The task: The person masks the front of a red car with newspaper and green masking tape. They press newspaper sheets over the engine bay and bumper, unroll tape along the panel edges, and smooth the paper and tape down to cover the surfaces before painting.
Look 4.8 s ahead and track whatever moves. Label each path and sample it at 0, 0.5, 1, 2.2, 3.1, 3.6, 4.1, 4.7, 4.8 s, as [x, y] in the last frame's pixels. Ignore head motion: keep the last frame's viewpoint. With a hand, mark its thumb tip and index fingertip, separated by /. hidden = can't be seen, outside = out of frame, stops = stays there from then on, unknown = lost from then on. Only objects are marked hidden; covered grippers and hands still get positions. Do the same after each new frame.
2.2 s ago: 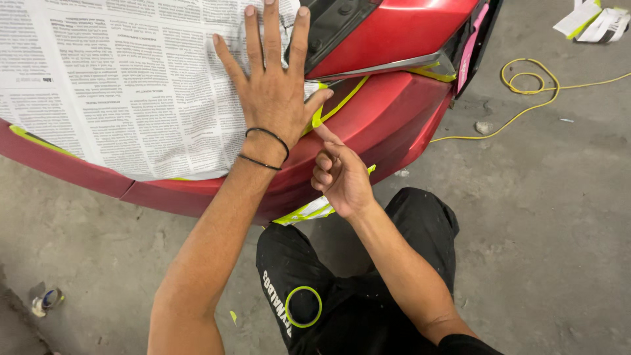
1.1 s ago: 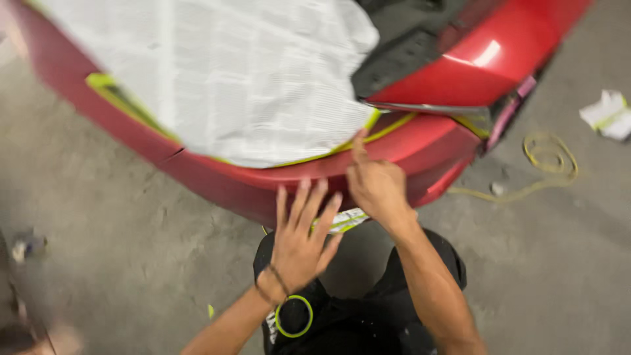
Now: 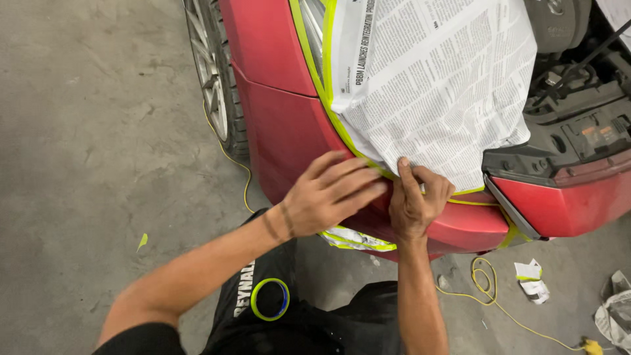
roll of green masking tape: [270, 299] [270, 299] [274, 296] [312, 232] [267, 266] [266, 256] [247, 269] [253, 284] [253, 284]
strip of green masking tape: hidden hidden hidden hidden hidden [294, 264] [341, 289] [397, 243] [413, 214]
left hand: [358, 201]/[375, 186] [364, 184]/[398, 166] [259, 314]/[262, 305] [298, 263]/[313, 249] [276, 285]/[281, 274] [271, 269]/[274, 261] [256, 286]/[253, 285] [363, 242]/[355, 249] [359, 202]/[346, 208]
right hand: [400, 169]/[400, 160] [363, 212]/[385, 189] [318, 312]/[319, 298] [316, 259]/[328, 245] [284, 273]/[282, 267] [314, 265]/[317, 264] [387, 307]/[389, 300] [438, 252]/[455, 246] [469, 228]/[480, 235]

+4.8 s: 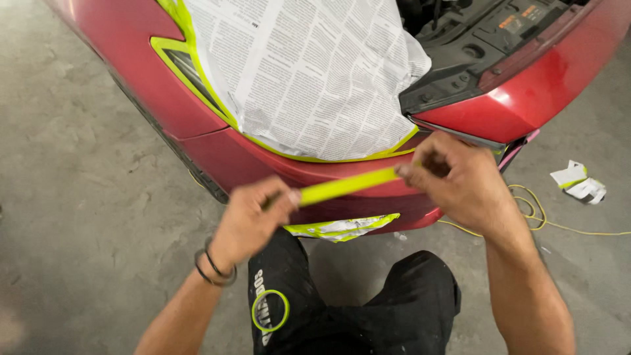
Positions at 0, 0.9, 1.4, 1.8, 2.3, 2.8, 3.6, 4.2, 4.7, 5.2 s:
strip of green masking tape: [347, 185] [324, 160] [322, 158] [311, 158] [302, 155] [328, 161] [297, 153] [320, 157] hidden hidden
short piece of green masking tape: hidden hidden hidden hidden hidden hidden hidden [262, 180] [232, 133] [250, 128]
left hand: [296, 198]/[291, 209] [290, 159]/[270, 163] [288, 159]/[268, 163] [289, 155]/[271, 160] [287, 153]/[271, 155] [286, 152]/[272, 153] [280, 148]/[271, 148] [261, 185]/[251, 185] [244, 130]/[241, 127] [258, 130]/[254, 124]
right hand: [400, 174]/[416, 175] [359, 158]/[383, 167] [360, 160]/[391, 166] [330, 152]/[361, 101] [315, 154]/[340, 87] [376, 167]/[383, 105] [301, 147]/[328, 99] [303, 150]/[332, 105] [280, 126]/[317, 72] [284, 132]/[312, 73]

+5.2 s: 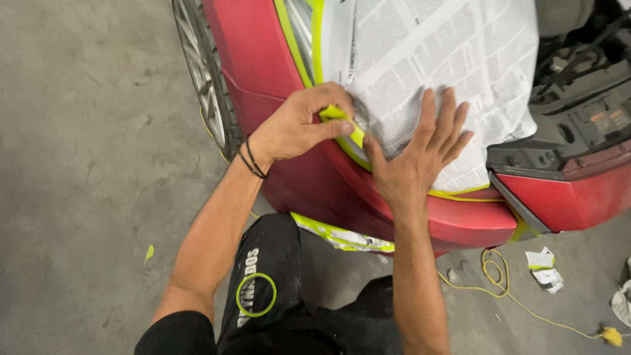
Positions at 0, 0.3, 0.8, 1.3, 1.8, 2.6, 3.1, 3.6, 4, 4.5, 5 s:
roll of green masking tape: [256, 294] [256, 294] [256, 294] [256, 294] [256, 294] [256, 294] [444, 345] outside outside hidden outside
short piece of green masking tape: [343, 121] [352, 132] [362, 143] [354, 120] [356, 116] hidden hidden hidden hidden hidden hidden
left hand: [353, 128]/[349, 118] [354, 146]/[354, 131] [361, 143]/[363, 133] [360, 133]/[333, 116] [349, 100]/[314, 93] [337, 154]/[302, 119] [282, 333]/[272, 322] outside unknown
right hand: [364, 136]/[431, 94] [379, 159]/[424, 101] [371, 155]/[421, 101] [363, 143]/[431, 97] [356, 136]/[423, 102] [238, 335]/[234, 324] [423, 349]/[421, 332] outside unknown

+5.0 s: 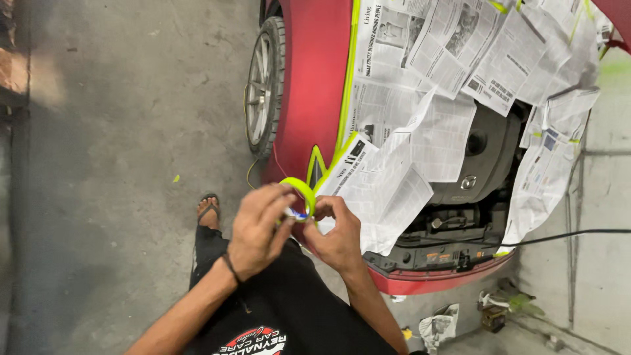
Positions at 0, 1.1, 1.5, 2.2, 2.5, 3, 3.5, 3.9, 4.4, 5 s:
roll of green masking tape: [298, 199] [296, 208] [301, 196] [320, 198] [322, 196] [307, 188] [297, 182] stops
newspaper sheet with green-taped edge: [380, 182] [384, 170] [378, 169] [395, 178] [402, 174] [385, 168] [377, 172] [384, 163] stops
left hand: [291, 217]/[292, 193] [326, 212]/[319, 212] [328, 203]/[322, 196] [341, 206]/[341, 201] [338, 204]/[340, 200] [331, 194]/[326, 196] [338, 185]/[305, 172] [333, 180]/[302, 172] stops
right hand: [308, 217]/[317, 205] [373, 105]/[366, 98] [363, 104]/[358, 89] [387, 117]/[390, 105] [362, 189]/[356, 172] [360, 135]/[359, 128] [350, 126]/[355, 116] [337, 197]/[337, 175] [332, 151]/[345, 127] [343, 102]/[357, 78]

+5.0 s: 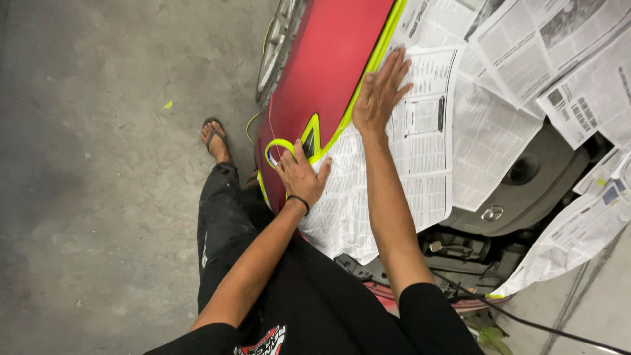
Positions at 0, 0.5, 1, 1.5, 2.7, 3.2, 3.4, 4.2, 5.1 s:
roll of green masking tape: [280, 154] [278, 153] [109, 215] [31, 175] [330, 215] [297, 222] [253, 208] [250, 191] [282, 196]
newspaper sheet with green-taped edge: [396, 158] [384, 174] stops
left hand: [330, 159]/[296, 137] [326, 156]/[298, 132] [158, 216]/[154, 193] [98, 179]/[87, 157] [317, 169]/[327, 196] [271, 186]/[276, 209] [221, 175]/[229, 199] [228, 162]/[227, 179] [255, 182]/[265, 196]
right hand: [370, 61]/[402, 33] [321, 141]/[356, 116] [284, 200]/[317, 189] [287, 180]/[318, 177] [330, 234]/[362, 257] [256, 191]/[274, 255] [214, 190]/[228, 220] [208, 167]/[217, 208] [263, 202]/[280, 214]

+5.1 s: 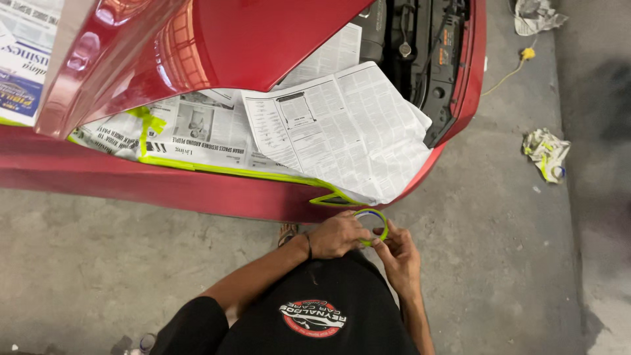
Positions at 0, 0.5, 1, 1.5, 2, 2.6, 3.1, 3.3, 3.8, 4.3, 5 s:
roll of green masking tape: [370, 227] [359, 241] [366, 247] [309, 199] [407, 189] [335, 216] [318, 235] [308, 233] [270, 187] [275, 139] [276, 147]
long strip of green masking tape: hidden hidden hidden [381, 231] [401, 261] [398, 253] [374, 258] [369, 256] [331, 217] [329, 185] [325, 187]
left hand: [362, 249]/[371, 240] [351, 258]/[355, 252] [363, 266]/[367, 255] [312, 205]/[307, 206] [397, 238]/[414, 218] [350, 241]/[345, 237] [332, 252]/[324, 249] [320, 252]/[306, 249] [294, 208]/[276, 207] [302, 172]/[291, 166] [303, 177]/[290, 172]
right hand: [376, 240]/[385, 225] [377, 245]/[379, 246] [384, 252]/[385, 253] [448, 255]/[450, 257] [434, 264]/[435, 247] [457, 263]/[472, 262] [431, 261]/[440, 267] [421, 257]/[428, 263] [372, 222]/[382, 230] [361, 194]/[375, 204] [354, 192]/[367, 198]

